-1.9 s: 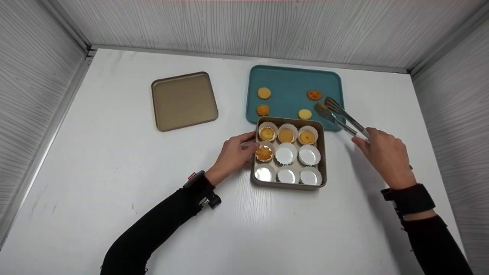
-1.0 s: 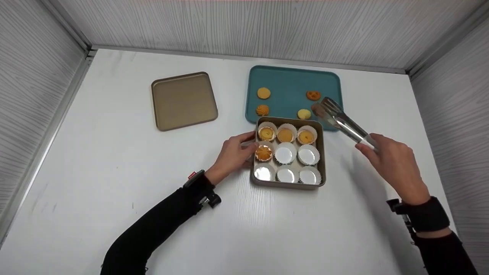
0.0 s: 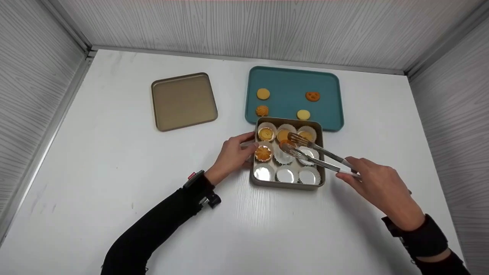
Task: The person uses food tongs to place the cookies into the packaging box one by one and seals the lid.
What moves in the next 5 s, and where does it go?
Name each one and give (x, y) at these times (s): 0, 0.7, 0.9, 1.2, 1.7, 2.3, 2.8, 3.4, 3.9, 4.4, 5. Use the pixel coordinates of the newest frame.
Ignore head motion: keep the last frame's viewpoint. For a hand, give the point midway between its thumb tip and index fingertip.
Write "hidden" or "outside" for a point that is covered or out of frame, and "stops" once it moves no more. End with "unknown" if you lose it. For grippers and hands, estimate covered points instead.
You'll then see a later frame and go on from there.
metal food tongs: (335, 162) (332, 164) (331, 164) (332, 164) (342, 132) (350, 117) (346, 113) (344, 118) (337, 114) (337, 115) (341, 115)
brown pretzel-shaped cookie: (287, 144) (284, 154) stops
right hand: (339, 166) (335, 167) (334, 167) (334, 166) (348, 139) (351, 126) (346, 118) (343, 124) (338, 118) (338, 120) (342, 123)

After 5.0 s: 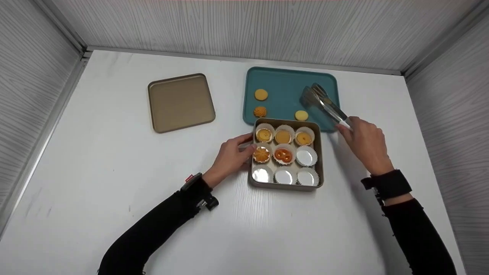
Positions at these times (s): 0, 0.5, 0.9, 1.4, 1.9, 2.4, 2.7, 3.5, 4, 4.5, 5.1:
metal food tongs: (339, 116) (342, 123) (348, 133) (349, 149) (353, 166) (353, 173) (352, 174) (351, 172) (348, 133) (348, 123) (346, 126)
brown pretzel-shaped cookie: (314, 94) (315, 99) (316, 108) (311, 125) (309, 144) (308, 152) (304, 159) stops
right hand: (340, 124) (344, 132) (350, 141) (354, 157) (357, 172) (356, 175) (356, 176) (354, 172) (351, 138) (347, 126) (345, 128)

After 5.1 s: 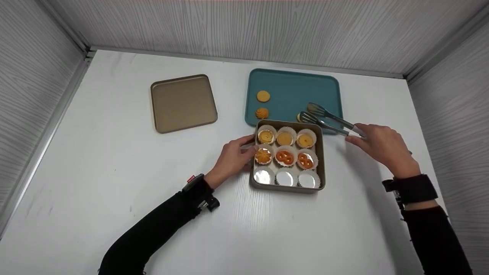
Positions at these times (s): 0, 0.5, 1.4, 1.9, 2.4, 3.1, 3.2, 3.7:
metal food tongs: (348, 128) (346, 125) (345, 123) (343, 124) (343, 123) (346, 129) (345, 131) (335, 151)
pale yellow round cookie: (303, 118) (304, 112) (311, 106) (313, 105) (316, 102) (314, 104) (310, 108) (292, 129)
right hand: (347, 131) (345, 127) (345, 127) (344, 131) (344, 127) (348, 136) (347, 138) (339, 155)

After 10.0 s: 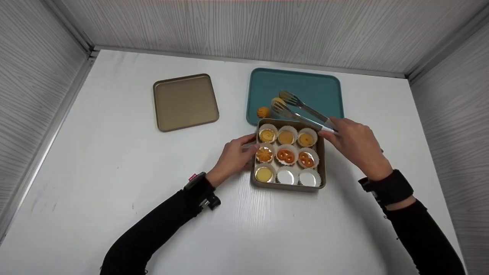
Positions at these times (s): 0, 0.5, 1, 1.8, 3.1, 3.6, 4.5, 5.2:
metal food tongs: (318, 119) (323, 129) (331, 145) (339, 171) (338, 176) (336, 148) (308, 114) (311, 111)
golden round cookie: (278, 104) (283, 113) (286, 128) (290, 163) (285, 176) stops
right hand: (321, 124) (327, 134) (336, 148) (342, 174) (341, 178) (338, 153) (307, 116) (311, 116)

